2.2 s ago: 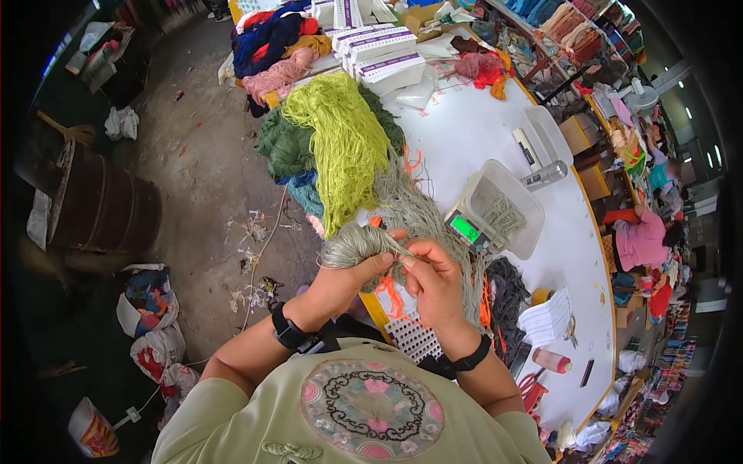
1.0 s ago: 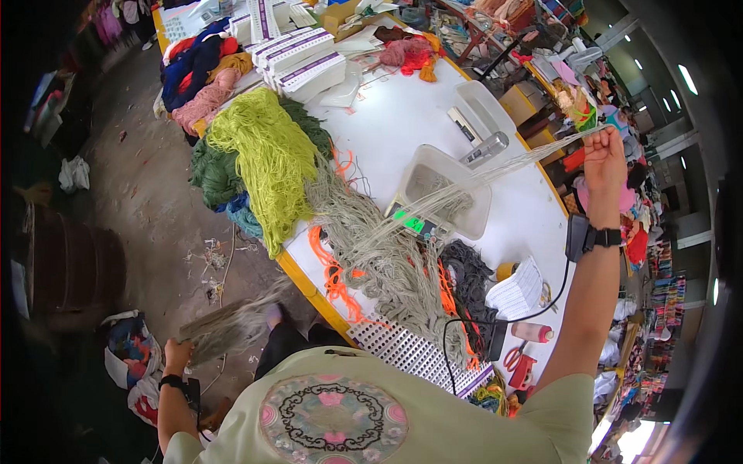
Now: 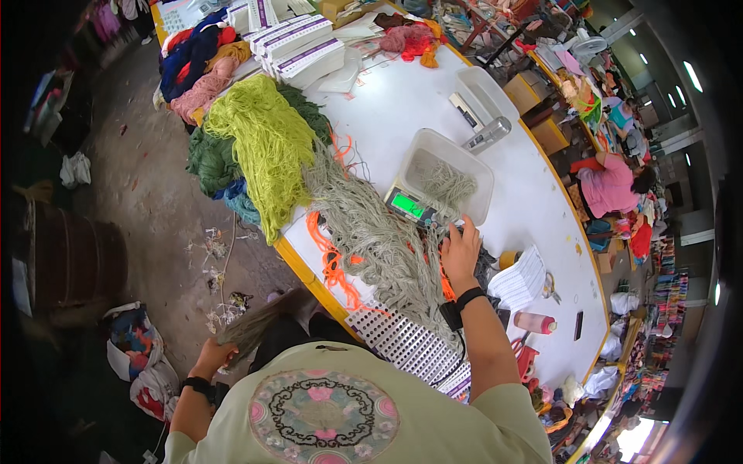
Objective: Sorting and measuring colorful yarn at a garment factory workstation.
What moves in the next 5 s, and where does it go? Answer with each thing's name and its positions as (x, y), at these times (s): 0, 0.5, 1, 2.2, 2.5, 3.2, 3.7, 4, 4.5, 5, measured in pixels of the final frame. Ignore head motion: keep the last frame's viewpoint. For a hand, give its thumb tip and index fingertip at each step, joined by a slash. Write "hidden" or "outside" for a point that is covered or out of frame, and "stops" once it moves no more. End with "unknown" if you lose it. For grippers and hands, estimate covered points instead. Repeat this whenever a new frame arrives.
large grey-green yarn skein: (253, 326) (235, 334) (245, 324) outside (512, 450) (479, 377) (489, 375) (466, 314) (439, 316) (448, 323)
small grey-green yarn bundle: (447, 186) (447, 186) (483, 284) outside (536, 455) (497, 406) (518, 410) (491, 437) (499, 416) (499, 416)
left hand: (235, 348)/(233, 355) (229, 355)/(228, 362) (236, 311)/(237, 320) outside/(525, 456) (526, 451)/(528, 442) (494, 421)/(530, 403) (503, 401)/(489, 405) (497, 271)/(493, 269) (464, 359)/(458, 357) (468, 361)/(466, 361)
right hand: (448, 240)/(452, 225) (447, 229)/(449, 221) (498, 296)/(488, 292) outside/(512, 463) (521, 448)/(514, 449) (505, 411)/(495, 406) (524, 413)/(529, 408) outside/(539, 463) (485, 367)/(483, 365) (473, 365)/(474, 358)

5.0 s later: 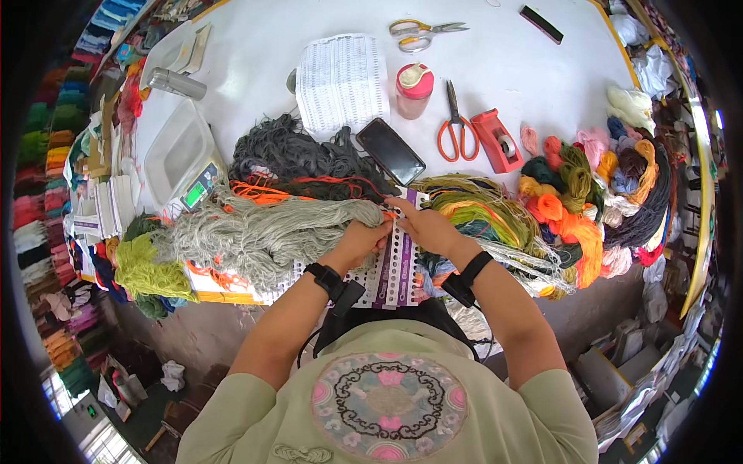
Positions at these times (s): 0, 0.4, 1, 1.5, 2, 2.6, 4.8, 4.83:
large grey-green yarn skein: (296, 229) (294, 229) (286, 229) (307, 230) (269, 220) (306, 222) (171, 369) (176, 361)
white perforated thread card with purple stripe: (398, 249) (396, 250) (397, 253) (402, 251) (401, 253) (402, 248) (373, 278) (373, 278)
left hand: (391, 223)/(391, 225) (381, 228)/(382, 227) (377, 226)/(382, 221) (398, 239)/(405, 235) (228, 191)/(237, 185) (386, 230)/(384, 224) (127, 333)/(183, 368) (131, 314)/(176, 350)
right hand: (400, 223)/(397, 212) (400, 228)/(398, 215) (400, 230)/(398, 216) (399, 237)/(396, 219) (395, 237)/(398, 216) (414, 231)/(430, 213) (254, 313)/(253, 303) (275, 310)/(274, 299)

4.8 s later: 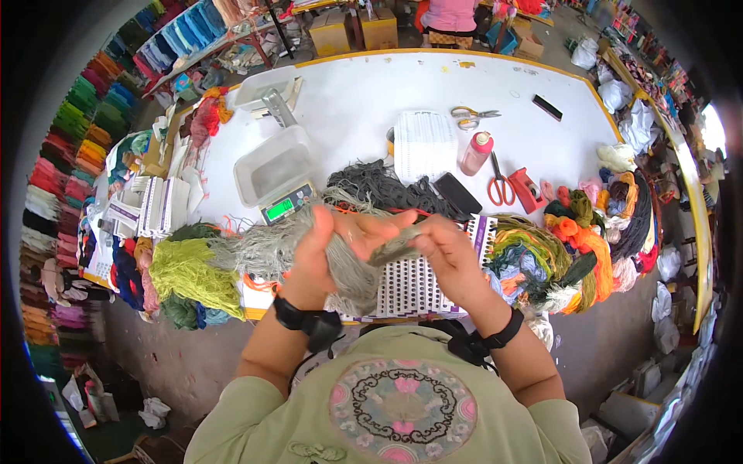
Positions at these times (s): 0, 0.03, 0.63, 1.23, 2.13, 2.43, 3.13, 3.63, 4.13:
large grey-green yarn skein: (342, 264) (341, 266) (319, 234) (368, 248) (376, 248) (378, 247) (376, 246) (375, 244) (382, 251)
left hand: (305, 215)/(358, 266) (303, 209)/(351, 250) (356, 231)/(366, 229) (441, 252)/(436, 260) (450, 258)/(449, 257) (452, 259)/(452, 259) (423, 250)/(424, 252) (440, 247)/(439, 248) (457, 265)/(460, 264)
right hand: (428, 232)/(420, 232) (446, 228)/(439, 227) (567, 238)/(565, 235) (456, 248)/(456, 248) (458, 253)/(458, 248) (458, 253)/(458, 250) (460, 253)/(461, 250) (458, 257)/(460, 252) (458, 262)/(456, 258)

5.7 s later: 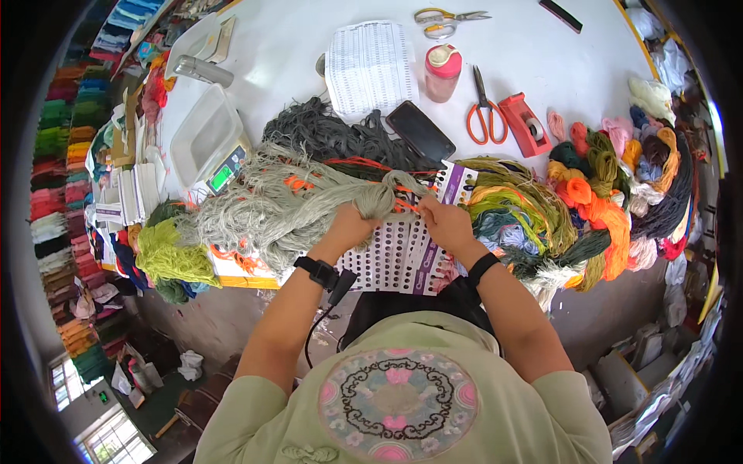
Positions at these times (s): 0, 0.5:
large grey-green yarn skein: (311, 211) (302, 195)

